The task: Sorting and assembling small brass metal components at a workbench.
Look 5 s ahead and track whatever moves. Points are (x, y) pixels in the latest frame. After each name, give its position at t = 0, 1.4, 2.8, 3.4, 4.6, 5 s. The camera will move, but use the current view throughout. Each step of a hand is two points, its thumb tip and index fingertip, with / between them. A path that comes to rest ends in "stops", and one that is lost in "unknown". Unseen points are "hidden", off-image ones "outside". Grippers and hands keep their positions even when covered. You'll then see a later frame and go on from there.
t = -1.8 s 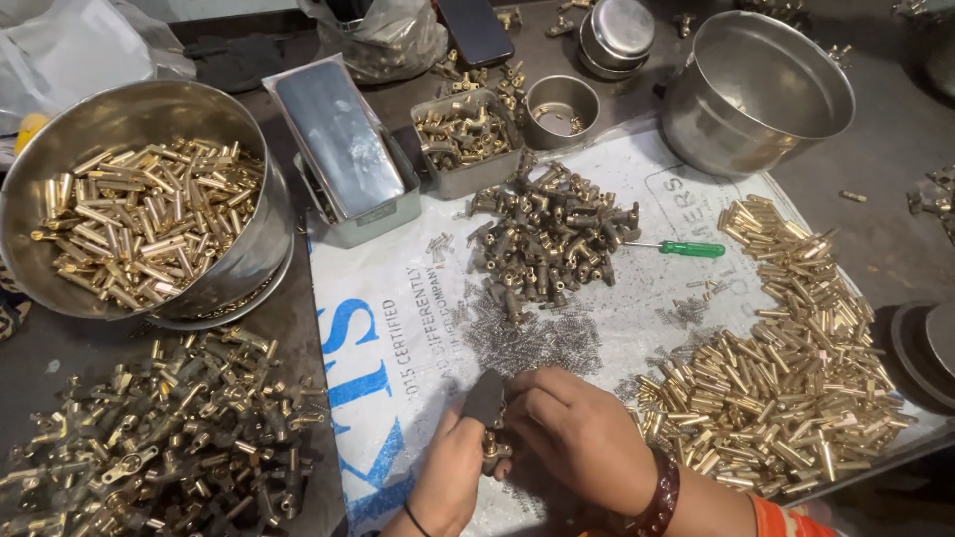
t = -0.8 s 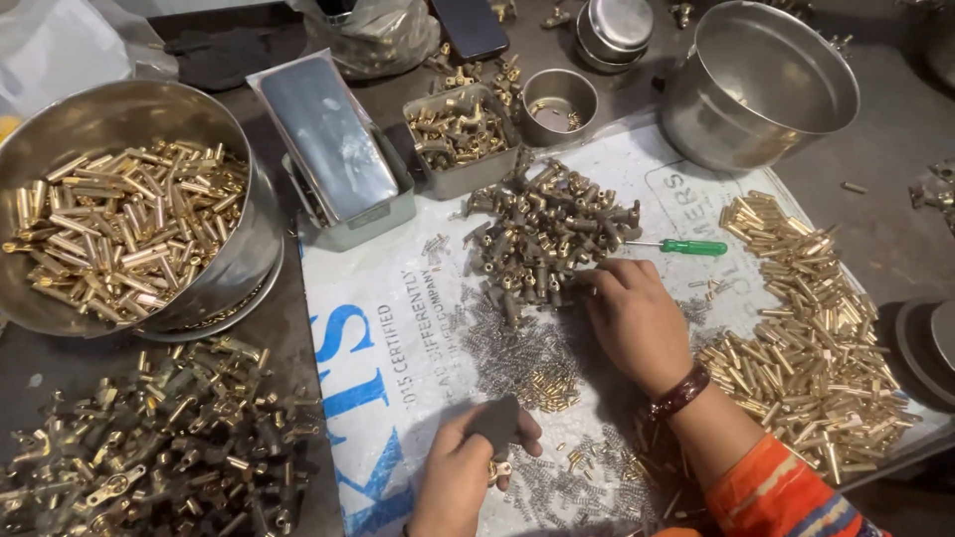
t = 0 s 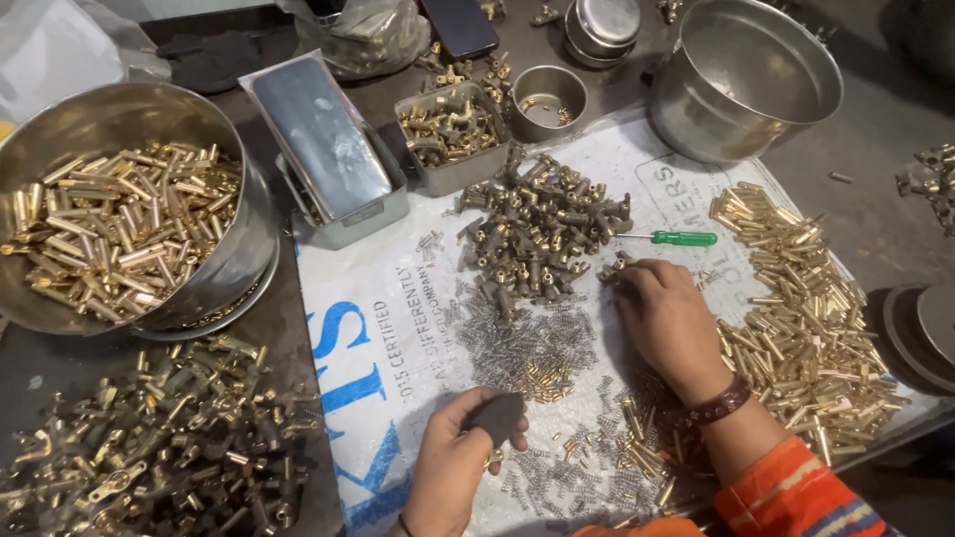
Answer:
handful of brass fittings: (494, 452) (497, 416) (491, 418) (518, 439) (505, 467) (496, 462)
left hand: (491, 433)/(515, 404) (521, 426)/(524, 408) (499, 444)/(521, 405) (537, 459)/(532, 427) (515, 435)/(537, 423) (498, 400)/(526, 427)
right hand: (621, 297)/(622, 276) (573, 387)/(575, 368) (717, 338)/(721, 324) (559, 421)/(538, 406) (583, 412)/(569, 391) (577, 397)/(573, 376)

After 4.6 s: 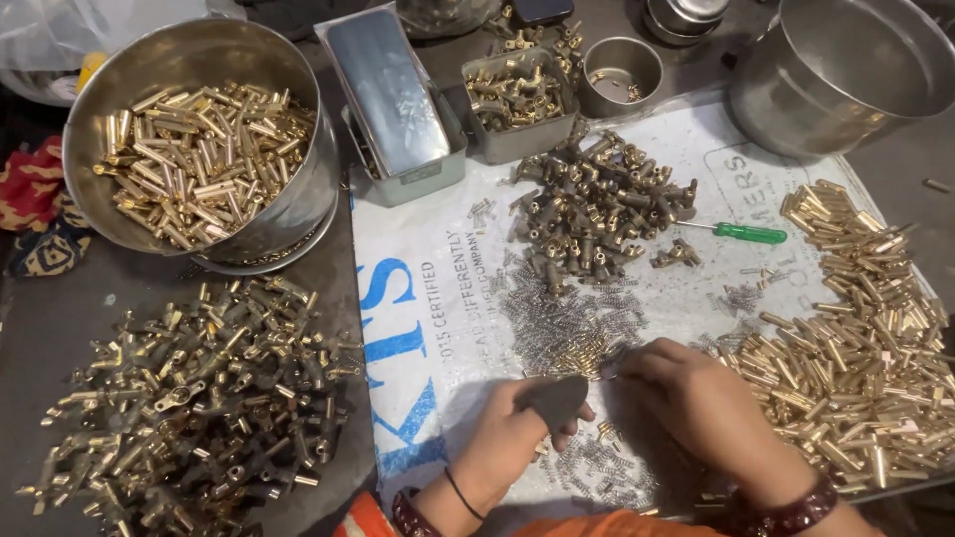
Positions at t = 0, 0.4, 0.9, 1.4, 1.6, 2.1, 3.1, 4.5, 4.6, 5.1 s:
handful of brass fittings: (549, 434) (541, 428) (551, 437) (553, 424) (554, 433) (548, 407) (567, 410) hidden hidden (579, 393)
left hand: (562, 404)/(585, 396) (549, 368)/(574, 398) (550, 385)/(570, 394) (584, 402)/(596, 401) (569, 397)/(589, 404) (554, 379)/(576, 361) (574, 426)/(575, 395) (291, 375)/(288, 318) (433, 383)/(477, 331) (590, 421)/(611, 398)
right hand: (633, 393)/(620, 370) (630, 376)/(629, 354) (587, 417)/(582, 395) (679, 277)/(672, 241) (678, 280)/(676, 256) (645, 284)/(640, 273) (610, 415)/(598, 395) (778, 318)/(781, 302) (752, 321)/(748, 302) (647, 407)/(630, 386)

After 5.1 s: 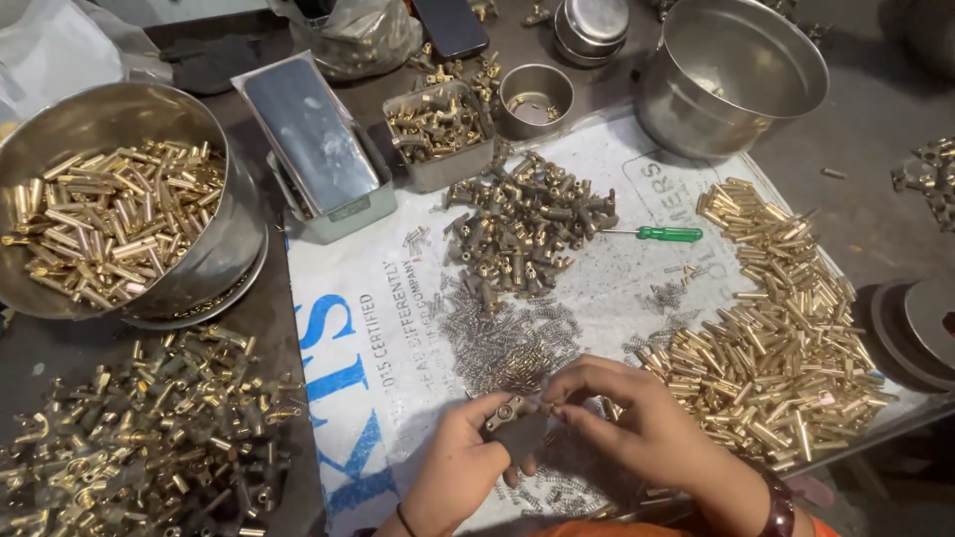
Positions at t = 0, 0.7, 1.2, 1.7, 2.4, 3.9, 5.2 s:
handful of brass fittings: (507, 413) (513, 438) (514, 471) (479, 453) (473, 441) (480, 441) hidden
left hand: (520, 440)/(539, 414) (532, 458)/(544, 436) (522, 443)/(540, 460) (488, 409)/(512, 431) (472, 398)/(500, 417) (473, 402)/(499, 402) (476, 424)/(505, 380)
right hand: (566, 419)/(549, 400) (542, 417)/(530, 403) (530, 459)/(517, 420) (619, 356)/(611, 343) (527, 452)/(528, 434) (502, 428)/(499, 409) (912, 199)/(919, 180)

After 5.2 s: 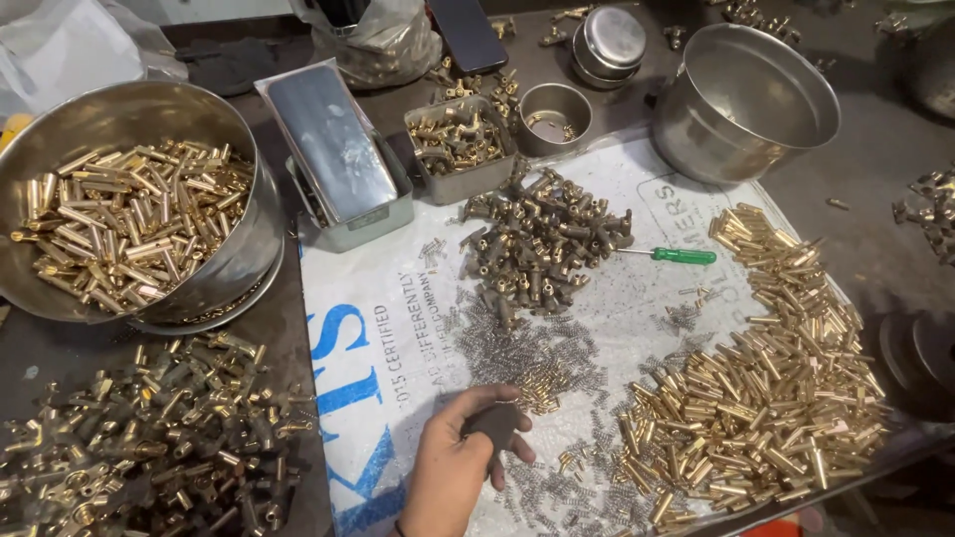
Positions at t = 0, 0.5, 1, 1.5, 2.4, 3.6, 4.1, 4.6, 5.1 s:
left hand: (485, 437)/(514, 393) (493, 437)/(513, 401) (511, 430)/(521, 409) (509, 442)/(516, 414) (517, 461)/(531, 425) (535, 488)/(533, 460) (536, 500)/(539, 473) (549, 483)/(569, 458) (548, 478)/(550, 448)

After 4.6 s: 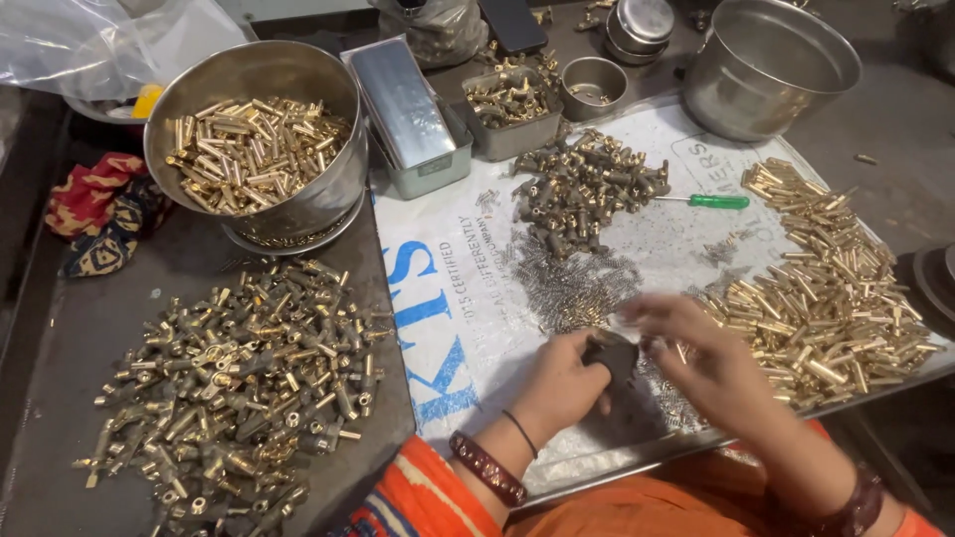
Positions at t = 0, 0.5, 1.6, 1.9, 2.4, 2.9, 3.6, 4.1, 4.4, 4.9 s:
handful of brass fittings: (600, 345) (592, 345) (620, 380) (612, 365) (601, 380) (582, 361) (580, 386) (595, 386) (562, 336) (602, 348)
brass valve fitting: hidden hidden hidden hidden hidden hidden hidden (605, 227) (592, 297) hidden
left hand: (610, 369)/(627, 351) (610, 361)/(609, 344) (614, 409)/(631, 383) (624, 393)/(634, 365) (604, 348)/(621, 359) (572, 320)/(603, 356) (579, 345)/(594, 351) (600, 339)/(620, 358) (595, 343)/(584, 306) (615, 370)/(626, 348)
right hand: (657, 340)/(633, 320) (721, 312)/(717, 301) (659, 357)/(640, 326) (648, 363)/(647, 328) (655, 328)/(644, 292) (630, 339)/(615, 321) (617, 361)/(616, 342) (602, 239)/(604, 218) (622, 265)/(610, 258) (705, 262)/(704, 252)

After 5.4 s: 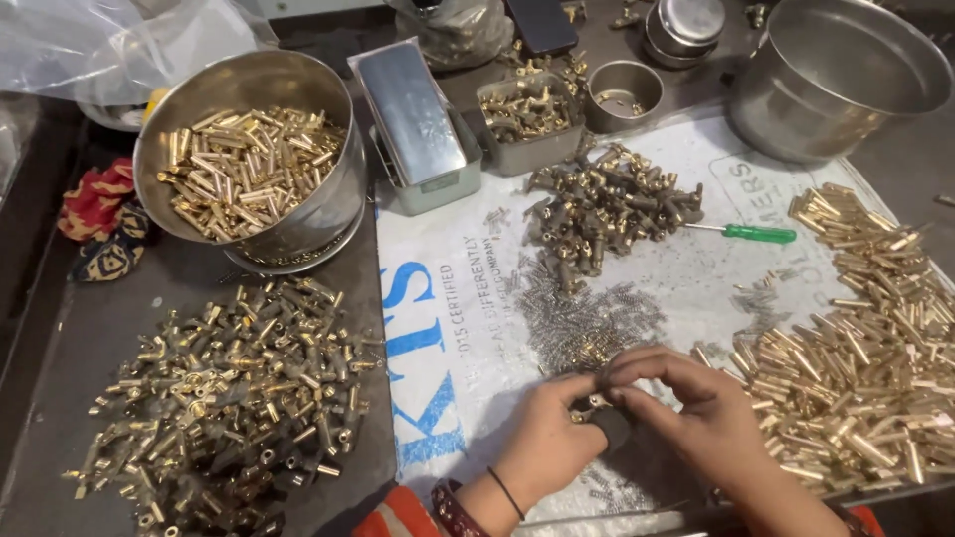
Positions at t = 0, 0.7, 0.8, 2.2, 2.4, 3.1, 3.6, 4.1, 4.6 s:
handful of brass fittings: (588, 406) (588, 393) (582, 387) (560, 400) (561, 413) (564, 424) (573, 408) (532, 377) (559, 408)
left hand: (611, 421)/(614, 391) (602, 416)/(604, 398) (589, 414)/(603, 384) (564, 358)/(589, 382) (563, 352)/(590, 385) (560, 377)/(577, 381) (567, 368)/(587, 370) (572, 373)/(553, 326) (563, 362)/(584, 331)
right hand: (626, 398)/(617, 382) (778, 316)/(777, 301) (669, 372)/(661, 352) (637, 426)/(615, 401) (628, 401)/(631, 384) (599, 403)/(599, 379) (600, 330)/(597, 319) (605, 309)/(595, 296) (650, 369)/(636, 348)

